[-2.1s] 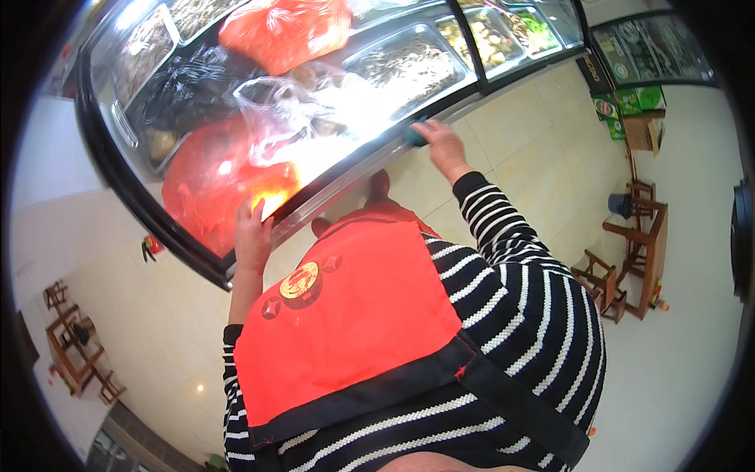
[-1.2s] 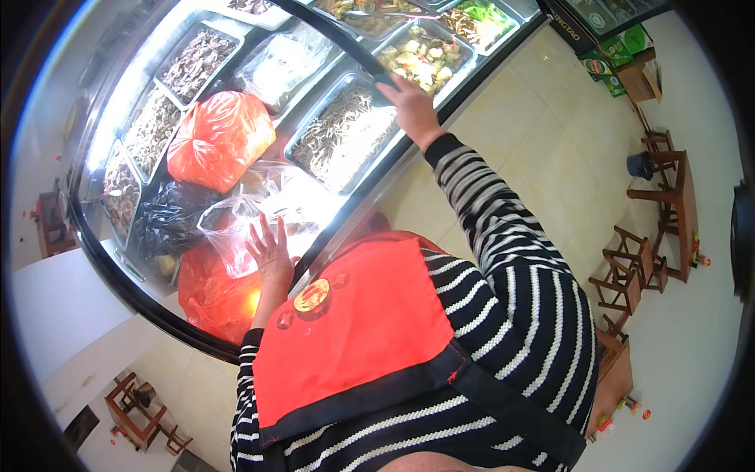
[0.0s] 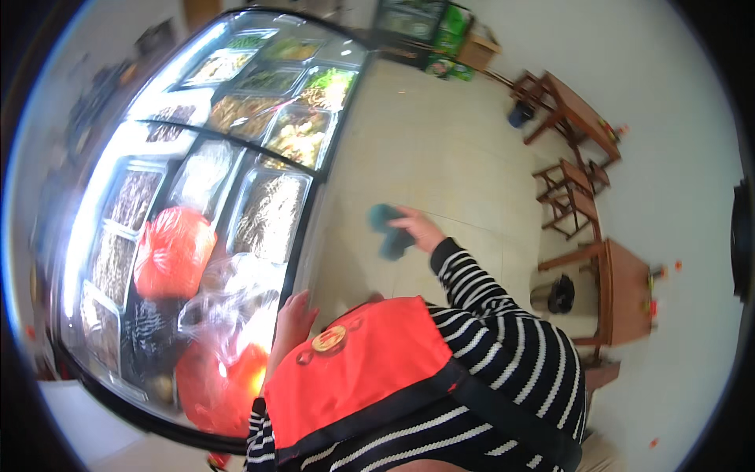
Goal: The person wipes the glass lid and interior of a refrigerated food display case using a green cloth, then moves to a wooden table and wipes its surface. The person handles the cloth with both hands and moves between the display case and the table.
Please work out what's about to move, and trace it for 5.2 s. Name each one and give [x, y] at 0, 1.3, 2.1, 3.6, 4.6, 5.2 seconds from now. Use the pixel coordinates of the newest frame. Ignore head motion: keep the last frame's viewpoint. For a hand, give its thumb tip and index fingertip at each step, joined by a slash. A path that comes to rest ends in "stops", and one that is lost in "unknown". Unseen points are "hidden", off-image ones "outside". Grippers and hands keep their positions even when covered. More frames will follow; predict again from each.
green cloth: [389, 230] [456, 233] [515, 224] [602, 264] [607, 268] [624, 268]
left hand: [315, 310]/[306, 290] [454, 224]/[452, 215] [454, 163]/[456, 166] [559, 174]/[558, 175] [599, 219]/[598, 220] [619, 242]/[618, 247]
right hand: [392, 223]/[383, 215] [475, 238]/[484, 209] [517, 219]/[518, 217] [607, 262]/[606, 269] [600, 265]/[610, 268] [620, 264]/[624, 265]

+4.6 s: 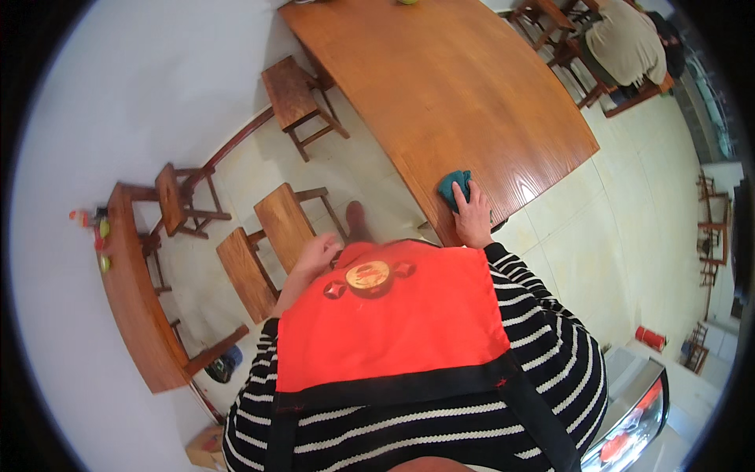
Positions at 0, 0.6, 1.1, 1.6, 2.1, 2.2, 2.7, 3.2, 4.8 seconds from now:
green cloth: [454, 188] [393, 103] [512, 172] [467, 154] [464, 158] [463, 158] [464, 149] [387, 8] [476, 121]
left hand: [338, 244]/[334, 236] [338, 145]/[344, 137] [362, 71]/[359, 56] [420, 14]/outside [369, 1]/outside outside [387, 23]/[391, 17] [350, 61]/[350, 32] [400, 108]/[447, 84]
right hand: [458, 212]/[457, 183] [394, 121]/[382, 103] [505, 188]/[514, 166] [451, 172]/[469, 148] [447, 176]/[468, 152] [448, 175]/[468, 150] [448, 165]/[466, 142] [372, 16]/[372, 10] [470, 150]/[478, 135]

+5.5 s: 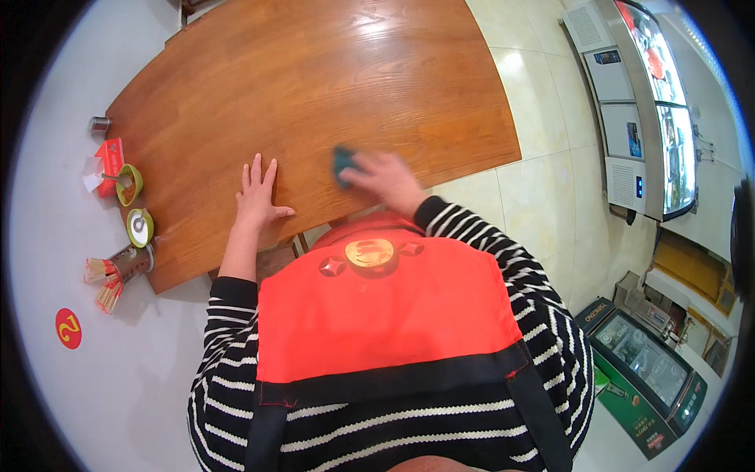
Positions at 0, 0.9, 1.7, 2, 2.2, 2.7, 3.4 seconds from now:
green cloth: [348, 166] [486, 112] [470, 71] [360, 70] [327, 69] [408, 48] [428, 22]
left hand: [289, 217]/[274, 159] [291, 224]/[269, 163] [320, 187]/[304, 130] [327, 171]/[311, 109] unknown
right hand: [375, 179]/[357, 171] [474, 128]/[477, 104] [462, 86]/[462, 63] [369, 93]/[357, 76] [352, 79]/[337, 68] [404, 67]/[401, 48] [416, 36]/[416, 19]

